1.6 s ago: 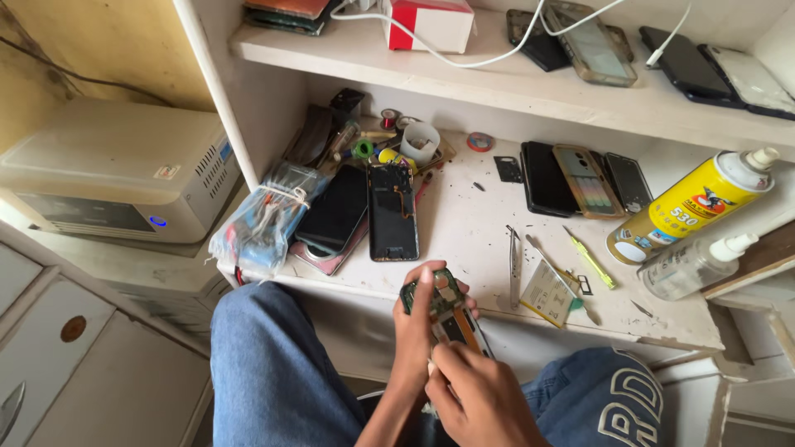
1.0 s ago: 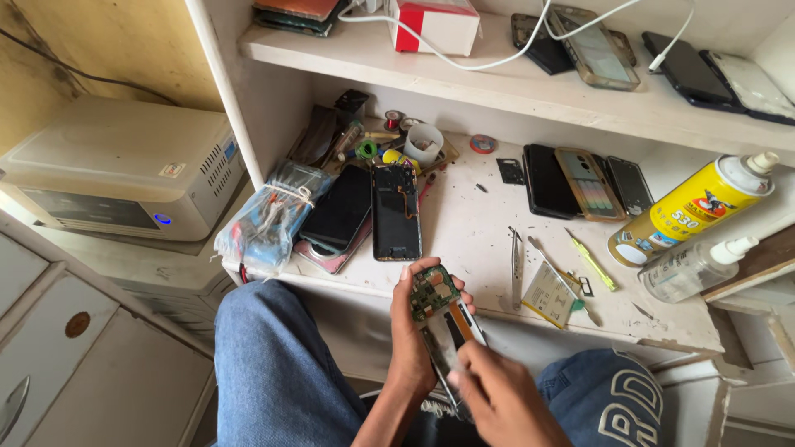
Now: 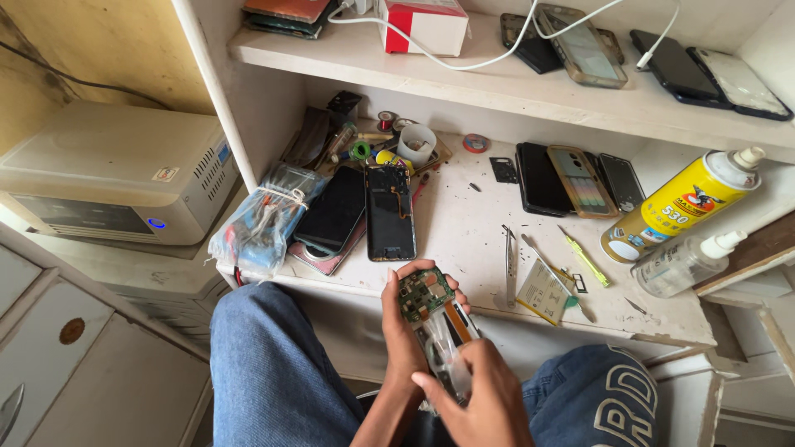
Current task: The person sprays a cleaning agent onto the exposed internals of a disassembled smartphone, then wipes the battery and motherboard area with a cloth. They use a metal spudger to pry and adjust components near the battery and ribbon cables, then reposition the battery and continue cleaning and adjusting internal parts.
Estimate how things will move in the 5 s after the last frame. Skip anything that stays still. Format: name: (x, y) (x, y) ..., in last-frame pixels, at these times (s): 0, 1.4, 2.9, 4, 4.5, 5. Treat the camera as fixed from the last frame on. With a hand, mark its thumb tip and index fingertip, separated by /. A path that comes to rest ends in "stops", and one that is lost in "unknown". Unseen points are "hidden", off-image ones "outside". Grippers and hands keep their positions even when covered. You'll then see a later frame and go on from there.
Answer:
opened smartphone with green motherboard: (445, 333) (454, 334) (470, 361) (471, 350) (464, 339) (458, 332)
left hand: (390, 271)/(431, 266) (394, 272)/(438, 266) (428, 276)/(475, 278) (430, 275)/(476, 273) (415, 276)/(457, 265) (402, 276)/(441, 258)
right hand: (423, 380)/(457, 359) (420, 407)/(436, 365) (469, 349)/(470, 339) (472, 354)/(472, 336) (451, 381)/(451, 365) (449, 409)/(449, 346)

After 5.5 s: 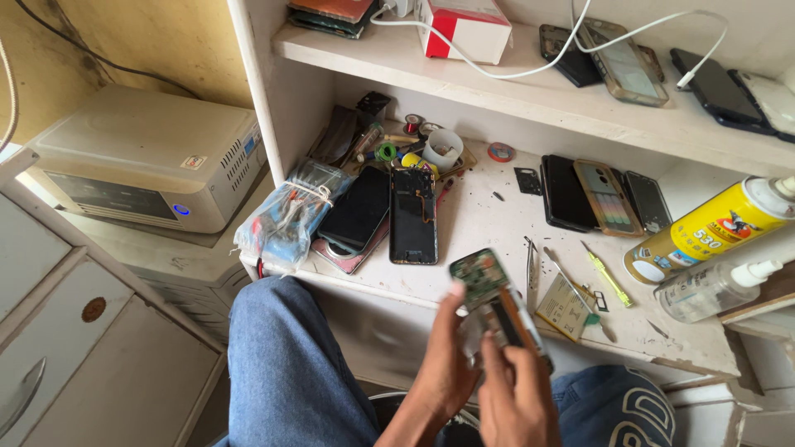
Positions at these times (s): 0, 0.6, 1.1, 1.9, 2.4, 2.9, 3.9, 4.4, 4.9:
opened smartphone with green motherboard: (497, 317) (525, 327) (536, 341) (489, 304) (493, 301) (495, 308) (498, 305) (472, 290) (476, 289)
left hand: (454, 293)/(494, 305) (506, 329)/(513, 300) (516, 335)/(515, 315) (460, 301)/(454, 291) (462, 294)/(461, 281) (472, 298)/(475, 287) (470, 296)/(472, 285) (441, 282)/(447, 269) (455, 288)/(453, 272)
right hand: (492, 382)/(487, 344) (539, 331)/(541, 291) (537, 330)/(542, 326) (533, 356)/(527, 346) (561, 342)/(558, 330) (534, 359)/(531, 332) (486, 370)/(481, 373) (543, 329)/(537, 326) (477, 363)/(497, 304)

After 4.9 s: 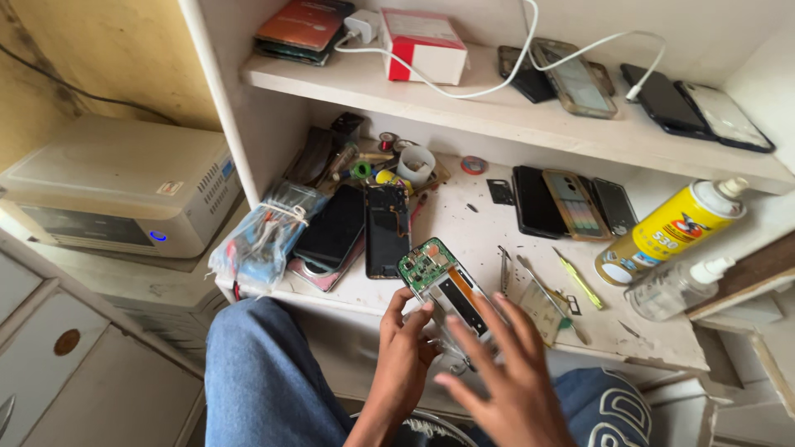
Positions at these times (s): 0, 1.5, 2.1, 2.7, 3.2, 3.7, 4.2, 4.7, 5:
opened smartphone with green motherboard: (450, 302) (461, 324) (457, 322) (466, 326) (480, 336) (480, 333) (476, 335) (472, 340) (471, 340)
left hand: (429, 302)/(427, 286) (434, 326)/(438, 274) (460, 316)/(441, 278) (464, 331)/(453, 293) (479, 336)/(472, 303) (477, 331)/(476, 314) (475, 324)/(474, 317) (478, 326)/(463, 328) (477, 316)/(457, 324)
right hand: (452, 375)/(467, 316) (498, 324)/(497, 313) (465, 353)/(481, 325) (477, 344)/(492, 320) (493, 333)/(496, 327) (500, 330)/(491, 327) (494, 329)/(502, 351) (502, 336)/(502, 342) (505, 333)/(504, 340)

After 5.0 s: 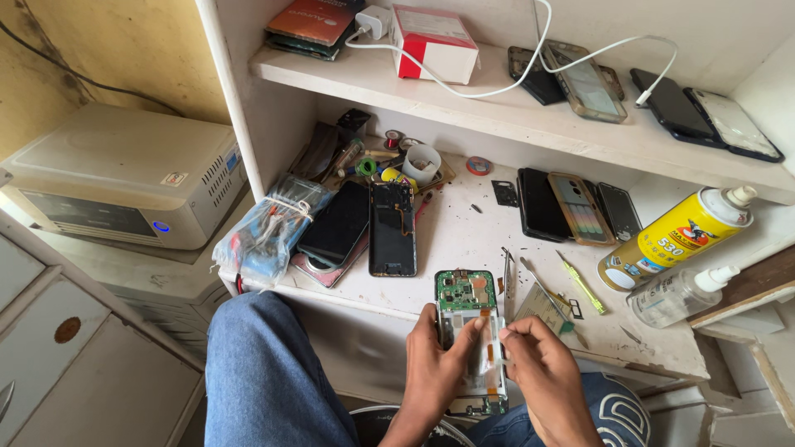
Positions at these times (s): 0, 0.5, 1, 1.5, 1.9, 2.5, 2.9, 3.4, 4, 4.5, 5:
opened smartphone with green motherboard: (472, 341) (453, 329) (446, 332) (450, 332) (458, 333) (462, 344) (465, 356) (446, 390) (466, 365) (467, 349) (456, 356)
left hand: (480, 318)/(459, 325) (455, 309)/(444, 315) (449, 306)/(447, 307) (448, 310)/(450, 307) (455, 311)/(461, 307) (453, 315)/(460, 321) (459, 328)/(464, 333) (432, 384)/(432, 366) (456, 384)/(452, 373) (473, 392)/(471, 384) (474, 397)/(465, 386)
right hand: (507, 335)/(505, 343) (446, 375)/(476, 312) (460, 359)/(476, 311) (464, 350)/(470, 336) (470, 338)/(478, 342) (482, 330)/(472, 339) (487, 331)/(481, 339) (467, 370)/(465, 372) (489, 365)/(487, 330) (489, 350)/(491, 322) (484, 361)/(482, 327)

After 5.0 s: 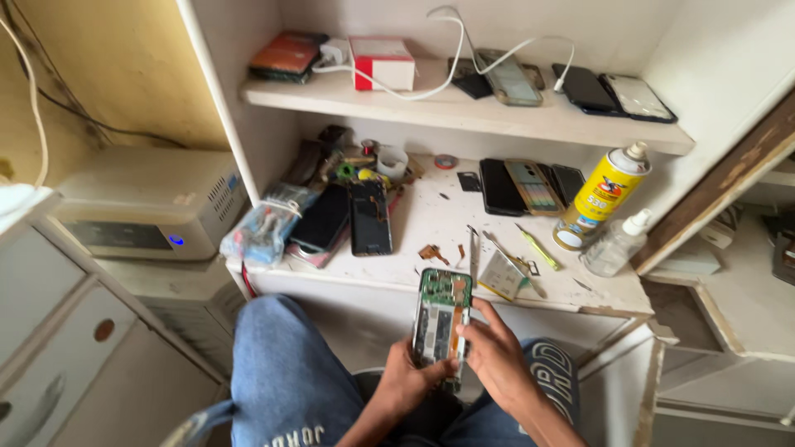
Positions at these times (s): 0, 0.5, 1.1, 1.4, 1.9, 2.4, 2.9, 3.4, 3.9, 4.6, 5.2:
opened smartphone with green motherboard: (440, 329) (434, 337) (438, 344) (443, 345) (438, 344) (436, 341) (440, 335) (436, 336) (443, 337) (443, 341) (446, 344)
flat phone battery with green pull tab: (502, 276) (502, 276) (498, 271) (508, 263) (537, 234) (523, 304) (449, 355) (441, 358) (451, 360) (445, 350) (447, 352)
left hand: (457, 361)/(451, 355) (448, 350)/(443, 347) (452, 351)/(454, 358) (455, 355)/(458, 361) (448, 354)/(449, 338) (434, 336)/(439, 320) (407, 314)/(441, 317) (422, 330)/(439, 317) (430, 328)/(445, 321) (438, 340)/(449, 333) (447, 352)/(450, 329)
right hand: (463, 329)/(461, 302) (457, 334)/(449, 306) (502, 304)/(501, 283) (519, 282)/(519, 280) (556, 250)/(556, 242) (542, 323)/(525, 305) (454, 386)/(428, 354) (431, 404)/(420, 353) (441, 409)/(471, 319) (463, 381)/(469, 345) (470, 370)/(466, 347)

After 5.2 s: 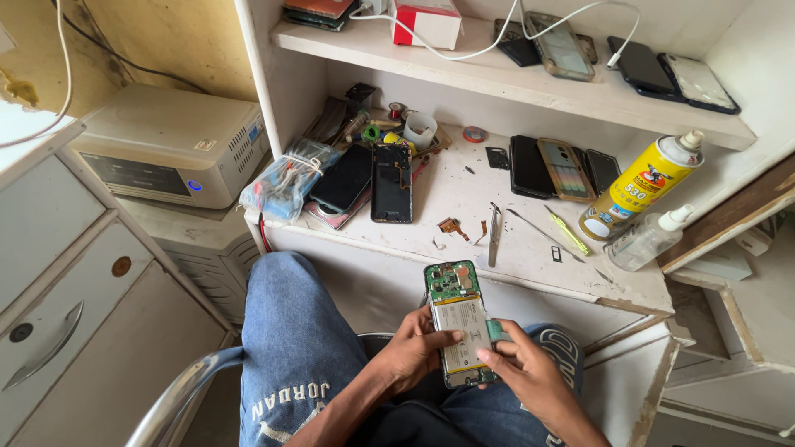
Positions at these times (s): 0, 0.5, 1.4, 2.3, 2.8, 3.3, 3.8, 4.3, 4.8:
opened smartphone with green motherboard: (460, 324) (466, 337) (476, 348) (476, 343) (480, 347) (478, 345) (466, 331) (457, 340) (460, 338)
flat phone battery with green pull tab: (462, 333) (466, 351) (475, 363) (475, 358) (478, 362) (476, 360) (468, 344) (457, 350) (460, 350)
left hand: (461, 332)/(465, 310) (469, 338)/(471, 311) (481, 349)/(484, 323) (481, 345)/(482, 321) (483, 349)/(483, 323) (482, 348)/(483, 323) (467, 328)/(467, 306) (476, 341)/(461, 305) (468, 340)/(463, 305)
right hand: (481, 352)/(479, 329) (499, 332)/(494, 315) (491, 329)/(486, 316) (501, 326)/(489, 315) (501, 327)/(500, 328) (498, 325)/(490, 317) (490, 340)/(477, 329) (463, 362)/(470, 346) (480, 339)/(476, 349)

